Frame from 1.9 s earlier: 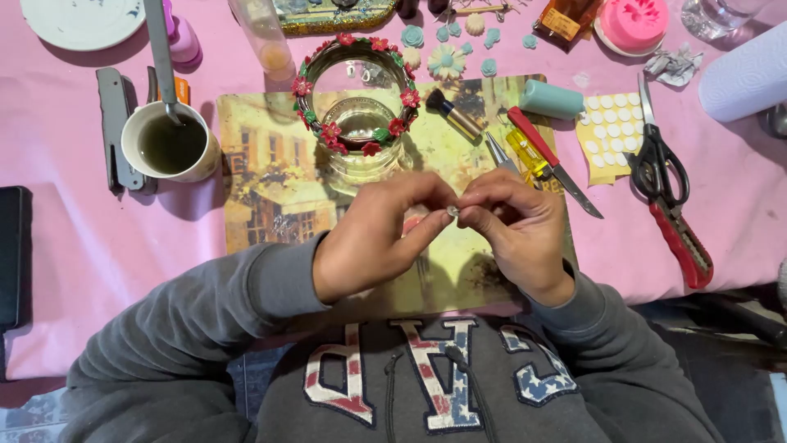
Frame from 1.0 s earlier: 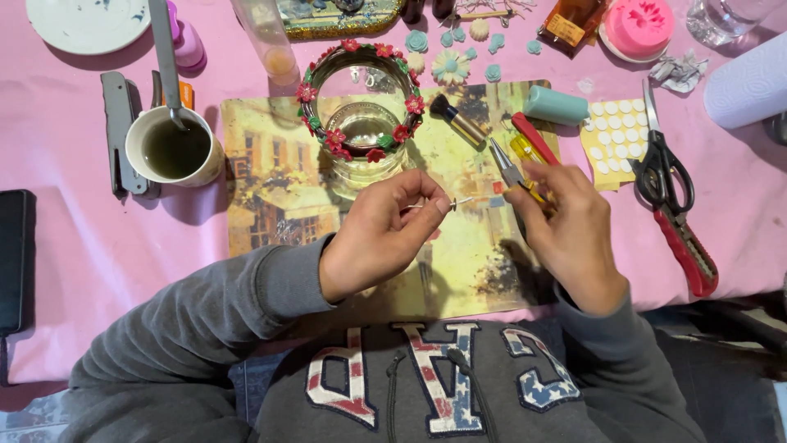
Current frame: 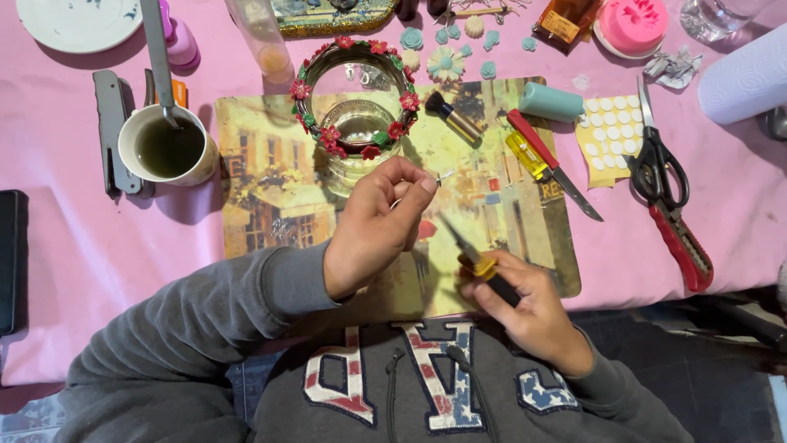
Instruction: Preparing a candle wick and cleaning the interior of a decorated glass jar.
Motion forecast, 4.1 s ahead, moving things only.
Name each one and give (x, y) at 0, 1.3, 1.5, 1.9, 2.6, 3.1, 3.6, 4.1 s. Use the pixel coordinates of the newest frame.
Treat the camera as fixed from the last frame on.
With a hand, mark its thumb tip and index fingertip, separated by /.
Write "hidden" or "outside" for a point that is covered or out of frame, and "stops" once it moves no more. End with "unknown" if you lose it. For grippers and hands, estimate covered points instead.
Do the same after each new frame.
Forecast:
thin candle wick with metal tab: (428, 185) (415, 195) (415, 196) (418, 198) (427, 195) (431, 207) (436, 208) (439, 212)
yellow and black needle-nose pliers: (481, 265) (475, 253) (475, 251) (474, 248) (476, 248) (485, 254) (489, 256) (496, 257)
left hand: (426, 182)/(432, 184) (428, 182)/(431, 187) (430, 185)/(432, 190) (431, 188)/(431, 193) (436, 197)/(434, 181) (438, 210)/(460, 190) (441, 218)/(461, 193) (441, 222)/(461, 204)
right hand: (472, 292)/(462, 297) (467, 280)/(448, 271) (466, 275)/(448, 268) (466, 272)/(448, 266) (472, 272)/(458, 279) (482, 277)/(466, 287) (486, 283)/(470, 290) (506, 283)/(479, 293)

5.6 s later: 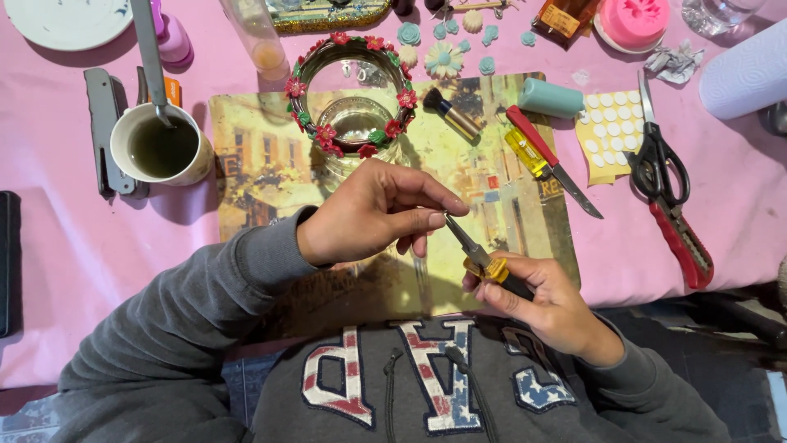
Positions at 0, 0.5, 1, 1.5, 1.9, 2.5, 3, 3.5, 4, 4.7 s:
thin candle wick with metal tab: (440, 213) (438, 214) (438, 205) (439, 203) (434, 200) (445, 209) (448, 207) (442, 207) (443, 203) (434, 178)
yellow and black needle-nose pliers: (491, 266) (485, 266) (480, 259) (489, 273) (507, 256) (502, 204) (482, 186) (467, 187) (479, 184) (495, 246)
left hand: (442, 223)/(460, 207) (442, 224)/(457, 212) (441, 212)/(455, 201) (442, 213)/(459, 193) (441, 204)/(446, 198) (440, 204)/(441, 188) (447, 216)/(444, 205) (433, 212)/(433, 218) (439, 203)/(438, 214) (429, 184)/(435, 187)
right hand: (482, 294)/(475, 302) (480, 287)/(475, 300) (480, 280)/(472, 295) (476, 295)/(471, 306) (497, 285)/(485, 289) (473, 237)/(475, 230) (453, 207)/(456, 210) (448, 205)/(458, 206) (448, 206)/(456, 198) (477, 267)/(478, 268)

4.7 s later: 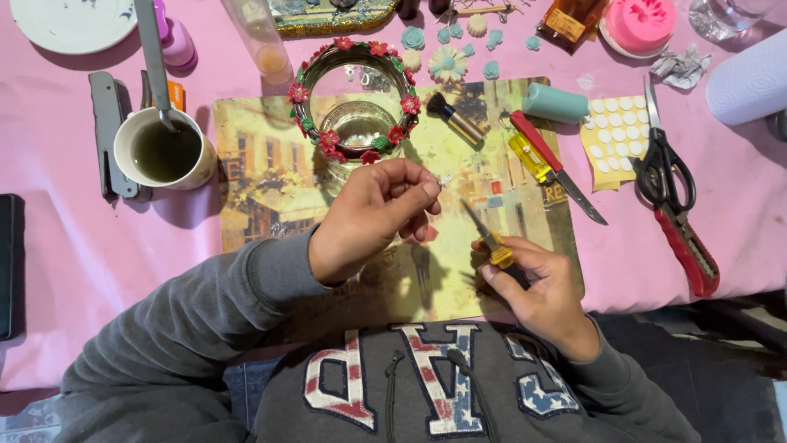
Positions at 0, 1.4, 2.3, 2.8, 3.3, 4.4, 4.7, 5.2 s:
thin candle wick with metal tab: (438, 183) (438, 189) (441, 189) (443, 188) (439, 187) (443, 197) (453, 207) (452, 213)
yellow and black needle-nose pliers: (498, 252) (482, 244) (489, 246) (499, 231) (492, 232) stops
black-handled scissors: (660, 151) (660, 151) (660, 151) (660, 151) (660, 151) (683, 165) (553, 258) (477, 244)
left hand: (433, 190)/(439, 193) (436, 194)/(437, 197) (435, 191)/(437, 194) (435, 191)/(439, 191) (432, 195)/(435, 197) (437, 204)/(437, 207) (446, 216)/(447, 217) (454, 215)/(450, 219)
right hand: (480, 272)/(481, 273) (468, 259)/(477, 271) (483, 267)/(492, 267) (501, 255)/(514, 242) (698, 199)/(715, 185) (673, 185)/(694, 207) (541, 294)/(537, 272) (453, 301)/(480, 271)

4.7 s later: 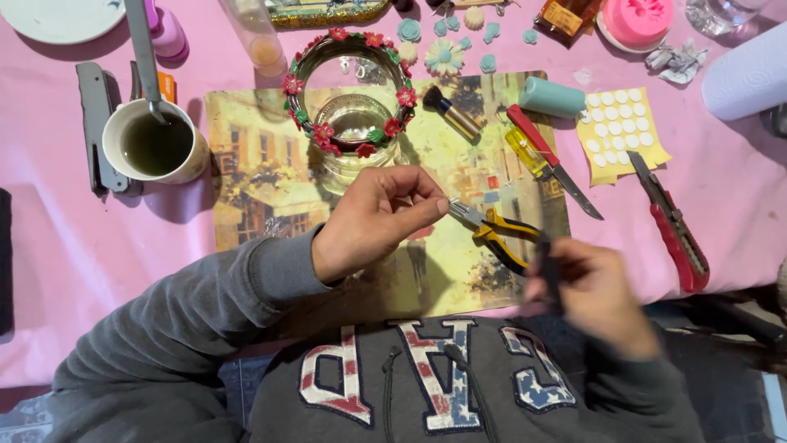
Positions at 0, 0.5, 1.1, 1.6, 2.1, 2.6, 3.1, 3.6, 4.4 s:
thin candle wick with metal tab: (448, 202) (446, 208) (444, 202) (443, 200) (425, 206) (431, 212) (434, 205) (440, 213) (422, 182)
black-handled scissors: (547, 252) (471, 239) (486, 248) (529, 213) (581, 220) stops
yellow sheet of white adhesive dots: (619, 132) (619, 132) (619, 132) (619, 132) (619, 132) (619, 132) (609, 134) (612, 127) (453, 241)
left hand: (441, 211)/(442, 212) (449, 210)/(445, 215) (445, 208)/(445, 211) (443, 209)/(443, 210) (441, 212)/(444, 208) (443, 210)/(444, 216) (444, 215)/(442, 210) (448, 223)/(444, 223) (449, 221)/(433, 186)
right hand: (535, 289)/(531, 267) (448, 297)/(475, 266) (455, 276)/(488, 277) (564, 253)/(571, 226) (492, 227)/(496, 186) (503, 215)/(497, 209) (616, 123)/(647, 109) (641, 96)/(652, 93) (471, 187)/(467, 165)

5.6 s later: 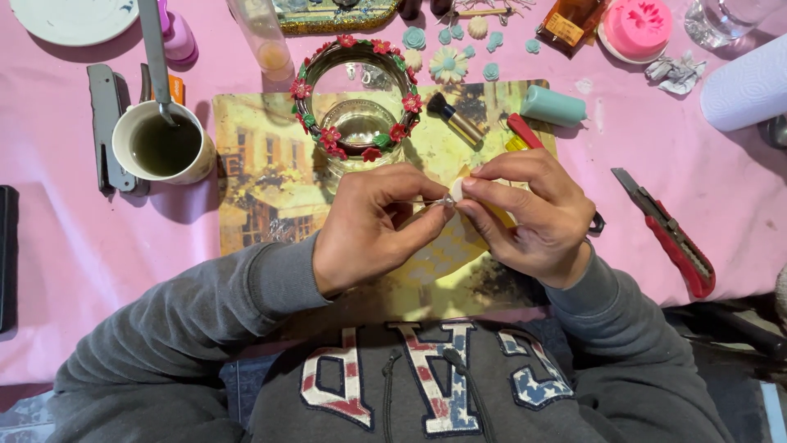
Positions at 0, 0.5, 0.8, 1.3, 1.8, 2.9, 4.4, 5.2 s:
thin candle wick with metal tab: (433, 203) (434, 205) (430, 201) (438, 211) (447, 220) (446, 222) (431, 225) (432, 223)
yellow sheet of white adhesive dots: (445, 250) (438, 250) (443, 246) (442, 266) stops
single white adhesive dot: (457, 190) (455, 196) (476, 181) (480, 192) (485, 210) (491, 209) (460, 219) (461, 212)
left hand: (437, 214)/(444, 207) (439, 218)/(444, 206) (431, 208)/(440, 206) (444, 210)/(451, 207) (458, 218)/(460, 217) (460, 225)/(466, 223) (445, 226)/(452, 230) (446, 221)/(449, 230)
right hand: (458, 201)/(467, 183) (465, 207)/(465, 193) (488, 175)/(487, 182) (492, 191)/(494, 192) (492, 207)/(501, 200) (499, 194)/(505, 205) (457, 228)/(467, 224) (472, 212)/(469, 209)

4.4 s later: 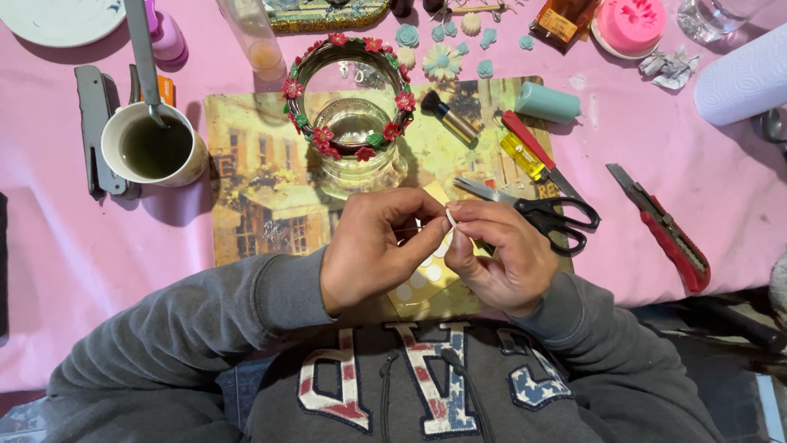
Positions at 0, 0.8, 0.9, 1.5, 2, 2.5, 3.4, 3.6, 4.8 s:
thin candle wick with metal tab: (423, 224) (424, 223) (423, 222) (422, 223) (433, 216) (440, 212) (436, 213) (431, 217) (365, 181)
single white adhesive dot: (451, 218) (453, 210) (456, 207) (449, 209) (441, 213) (449, 207) (442, 211) (455, 210) (392, 186)
left hand: (437, 225)/(444, 229) (438, 220)/(441, 229) (439, 221)/(441, 230) (438, 217)/(438, 228) (435, 213)/(438, 222) (436, 210)/(441, 220) (436, 212)/(435, 224) (446, 217)/(442, 223) (379, 189)/(373, 185)
right hand: (449, 227)/(459, 223) (464, 210)/(461, 207) (471, 205)/(467, 205) (453, 216)/(456, 210) (446, 230)/(442, 217) (453, 240)/(449, 207) (447, 237)/(445, 210) (444, 233)/(458, 206) (460, 187)/(449, 175)

